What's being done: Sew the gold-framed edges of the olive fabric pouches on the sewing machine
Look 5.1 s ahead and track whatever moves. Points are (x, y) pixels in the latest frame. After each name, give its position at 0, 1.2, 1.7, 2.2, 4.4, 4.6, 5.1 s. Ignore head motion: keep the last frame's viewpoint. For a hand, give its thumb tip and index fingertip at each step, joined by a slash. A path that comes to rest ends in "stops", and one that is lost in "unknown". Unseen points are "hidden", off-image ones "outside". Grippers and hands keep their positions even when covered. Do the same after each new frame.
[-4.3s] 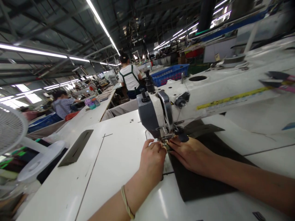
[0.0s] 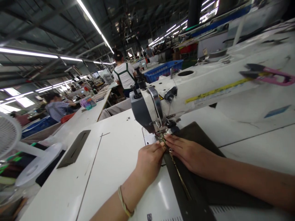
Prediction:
olive fabric pouch with gold zipper: (201, 175) (201, 165) (200, 163) (199, 163) (181, 148) (186, 145) (186, 141)
left hand: (164, 150)/(169, 150) (168, 166)/(171, 160) (169, 166)/(171, 162) (169, 164)/(171, 160) (160, 155)/(162, 151) (161, 157)/(164, 150) (160, 153)/(164, 148)
right hand: (173, 150)/(163, 143) (208, 216)/(183, 193) (196, 196)/(182, 195) (198, 189)/(179, 188) (165, 133)/(168, 138) (172, 157)/(163, 150) (172, 158)/(163, 148)

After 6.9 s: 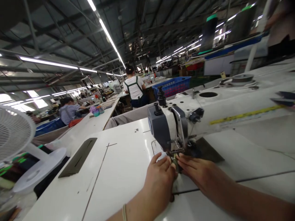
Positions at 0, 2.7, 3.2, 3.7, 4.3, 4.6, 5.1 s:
olive fabric pouch with gold zipper: (199, 155) (205, 172) (218, 174) (225, 190) (220, 184) (221, 184) (215, 178)
left hand: (176, 170)/(178, 170) (168, 178)/(167, 180) outside/(242, 194) (180, 183)/(184, 175) (175, 166)/(179, 170) (177, 166)/(180, 169) (175, 164)/(177, 168)

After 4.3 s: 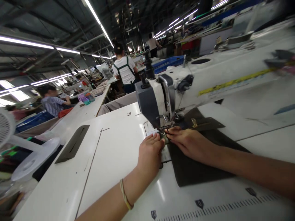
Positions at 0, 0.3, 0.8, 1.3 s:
olive fabric pouch with gold zipper: (201, 150) (201, 150) (197, 147) (196, 146)

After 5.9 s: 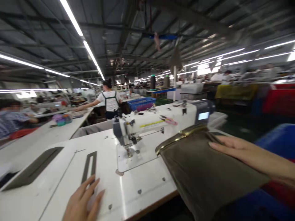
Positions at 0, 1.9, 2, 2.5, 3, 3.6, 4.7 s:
olive fabric pouch with gold zipper: (207, 169) (147, 170) (149, 181) (155, 182) (154, 174) (155, 174) (150, 178)
olive slotted zipper frame strip: (89, 169) (89, 177) stops
left hand: (100, 197)/(98, 183) (129, 169)/(129, 171) (128, 181)/(128, 181) (144, 213)/(133, 167) (146, 205)/(132, 163) (146, 205)/(133, 161) (117, 191)/(112, 177)
right hand: (204, 146)/(196, 149) (149, 200)/(139, 197) (140, 211)/(134, 207) (147, 151)/(150, 154) (148, 146)/(151, 149) (161, 162)/(155, 155) (138, 175)/(135, 163)

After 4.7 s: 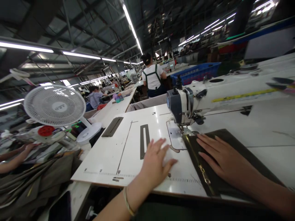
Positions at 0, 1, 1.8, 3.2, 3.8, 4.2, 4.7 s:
olive fabric pouch with gold zipper: (221, 165) (220, 161) (221, 160) (226, 161) (222, 156) (213, 142) (213, 142)
olive slotted zipper frame strip: (145, 140) (166, 172) (197, 166) (193, 161) (197, 160) (194, 149) (194, 149)
left hand: (176, 162)/(168, 148) (157, 171)/(164, 162) (186, 149)/(190, 145) (181, 149)/(191, 143) (185, 150)/(189, 143) (185, 139)/(187, 136) (185, 140)/(188, 136)
right hand: (200, 155)/(194, 142) (196, 148)/(188, 138) (201, 155)/(189, 140) (197, 154)/(190, 140) (200, 157)/(188, 142) (199, 147)/(186, 133) (199, 148)/(186, 134)

